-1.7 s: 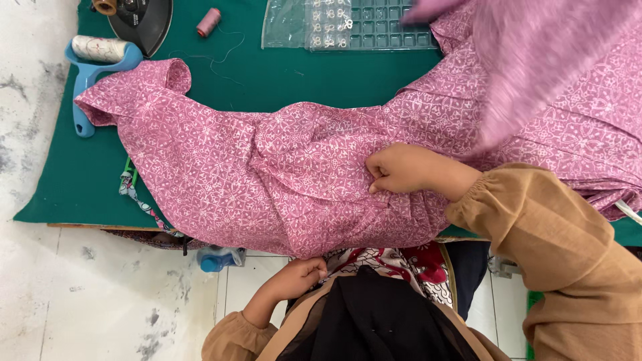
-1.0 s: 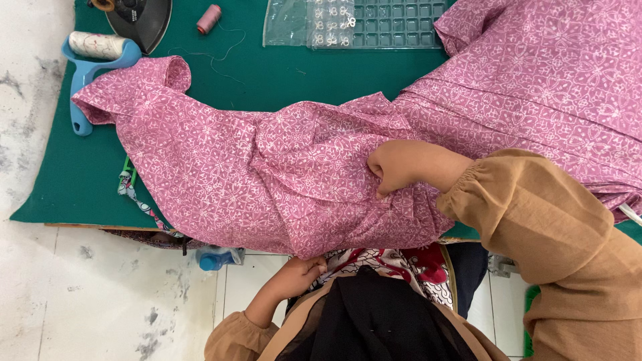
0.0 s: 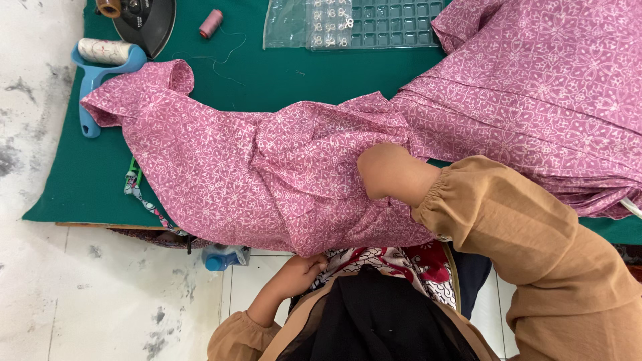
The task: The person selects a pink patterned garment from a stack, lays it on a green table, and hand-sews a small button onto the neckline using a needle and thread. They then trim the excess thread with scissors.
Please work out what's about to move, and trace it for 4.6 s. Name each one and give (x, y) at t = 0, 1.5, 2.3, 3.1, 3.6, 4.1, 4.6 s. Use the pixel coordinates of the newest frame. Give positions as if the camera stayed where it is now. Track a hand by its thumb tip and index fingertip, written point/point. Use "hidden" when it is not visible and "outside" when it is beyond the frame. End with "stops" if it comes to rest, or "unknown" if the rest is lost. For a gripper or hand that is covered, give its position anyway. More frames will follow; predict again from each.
green thread snips: (134, 167) (134, 167) (137, 161) (330, 203) stops
left hand: (323, 266)/(325, 266) (199, 275)/(206, 275) (141, 167)/(127, 165) (348, 210)/(323, 200) (351, 215)/(327, 207) stops
right hand: (381, 188)/(382, 182) (384, 186)/(375, 176) (378, 171)/(375, 168) (372, 192)/(361, 188) (374, 202)/(355, 188) (372, 202)/(352, 183) (372, 204)/(351, 181)

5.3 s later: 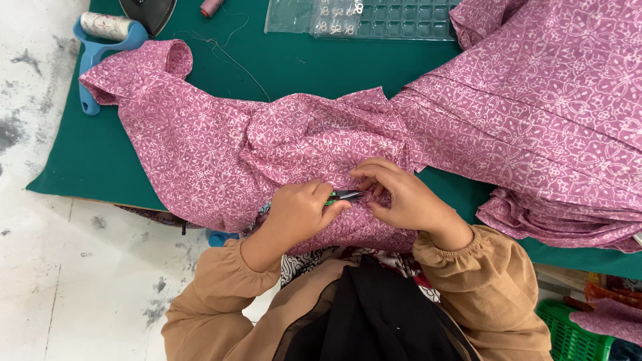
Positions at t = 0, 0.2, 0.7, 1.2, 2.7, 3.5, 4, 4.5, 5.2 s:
green thread snips: (334, 197) (331, 195) (335, 197) (336, 197) (73, 130) (80, 146) stops
needle with pink thread: hidden hidden hidden hidden hidden (393, 98) (369, 131) (385, 126) (380, 120)
left hand: (349, 207)/(325, 199) (346, 205)/(324, 196) (352, 208)/(328, 198) (354, 208)/(328, 199) (99, 138)/(72, 131) (385, 132)/(380, 102) (360, 134)/(371, 78) (389, 143)/(374, 130) (383, 151)/(369, 120)
right hand: (368, 205)/(350, 173) (368, 205)/(350, 172) (369, 207)/(349, 171) (370, 206)/(350, 171) (379, 175)/(371, 161) (404, 103)/(418, 79) (380, 138)/(395, 109) (393, 120)/(408, 91) (386, 120)/(400, 91)

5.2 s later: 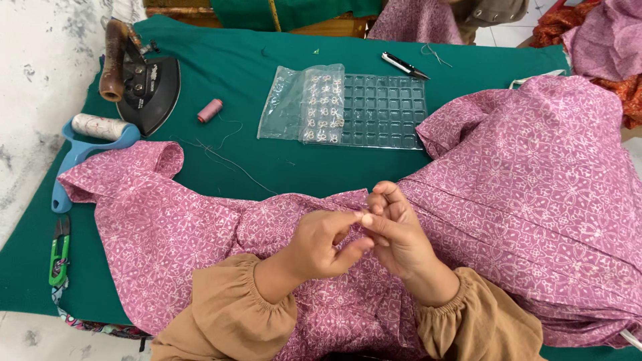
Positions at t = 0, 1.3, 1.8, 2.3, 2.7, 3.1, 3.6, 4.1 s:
needle with pink thread: (362, 217) (363, 235) (368, 244) (364, 233) (365, 233) (369, 236) (369, 236) (357, 244)
left hand: (367, 246)/(355, 219) (358, 235)/(353, 233) (359, 244)/(353, 234) (357, 230)/(358, 228) (358, 234)/(359, 229) (360, 238)/(362, 234) (359, 239)/(362, 233) (348, 247)/(355, 239)
right hand: (367, 215)/(376, 191) (371, 240)/(414, 212) (377, 246)/(422, 234) (369, 238)/(408, 231) (361, 238)/(376, 232) (364, 238)/(374, 240) (364, 236)/(375, 238) (356, 245)/(368, 244)

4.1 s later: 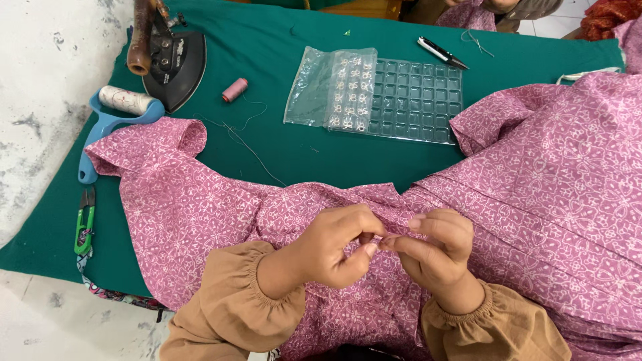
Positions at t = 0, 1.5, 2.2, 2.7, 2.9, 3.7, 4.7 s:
needle with pink thread: (379, 242) (374, 234) (376, 232) (375, 229) (374, 227) (379, 214) (379, 179)
left hand: (371, 244)/(379, 236) (366, 236)/(368, 232) (365, 233)/(369, 232) (361, 233)/(366, 227) (360, 229)/(363, 227) (371, 223)/(374, 216) (372, 187)/(380, 181)
right hand: (377, 242)/(390, 242) (374, 237)/(384, 236) (379, 230)/(384, 232) (377, 226)/(388, 229) (379, 225)/(387, 230) (384, 214)/(393, 211) outside

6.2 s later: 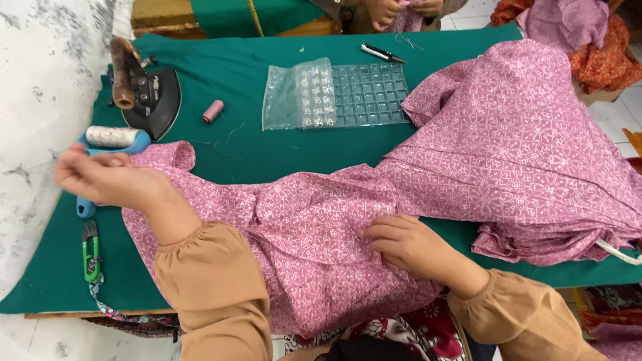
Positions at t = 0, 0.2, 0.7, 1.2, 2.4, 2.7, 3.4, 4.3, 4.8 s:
needle with pink thread: hidden hidden (348, 167) hidden (346, 185) (344, 182) (346, 187) (348, 178) (349, 172)
left hand: (64, 152)/(74, 149) (164, 121)/(146, 116) (346, 185)/(347, 185) (353, 221)/(347, 192) (347, 204)/(345, 205) (348, 207)/(342, 203) (348, 207)/(339, 205) (356, 208)/(349, 201) (352, 204)/(346, 202)
right hand: (384, 252)/(369, 247) (373, 200)/(365, 200) (377, 190)/(365, 186) (376, 199)/(362, 194) (363, 227)/(356, 217) (363, 228)/(356, 218) (361, 231)/(354, 216) (361, 231)/(355, 224) (363, 225)/(360, 218)

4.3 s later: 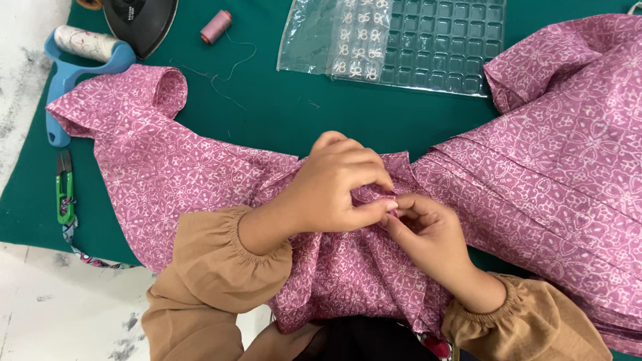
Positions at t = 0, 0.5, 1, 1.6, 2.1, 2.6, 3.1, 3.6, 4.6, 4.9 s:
needle with pink thread: (389, 160) (393, 154) (393, 160) (393, 168) (392, 170) (329, 105) (378, 163) (385, 177) hidden hidden
left hand: (389, 205)/(382, 192) (385, 197)/(378, 191) (379, 196)/(371, 189) (382, 196)/(373, 188) (384, 197)/(374, 191) (321, 105)/(333, 104) (366, 164)/(377, 163) (364, 176)/(379, 176) (364, 181)/(381, 185) (363, 178)/(380, 182)
right hand: (386, 219)/(382, 209) (391, 213)/(390, 204) (394, 212)/(393, 197) (412, 213)/(406, 193) (395, 211)/(395, 197) (400, 210)/(401, 197) (398, 210)/(397, 196) (397, 209)/(396, 194) (392, 210)/(391, 193) (393, 212)/(390, 194)

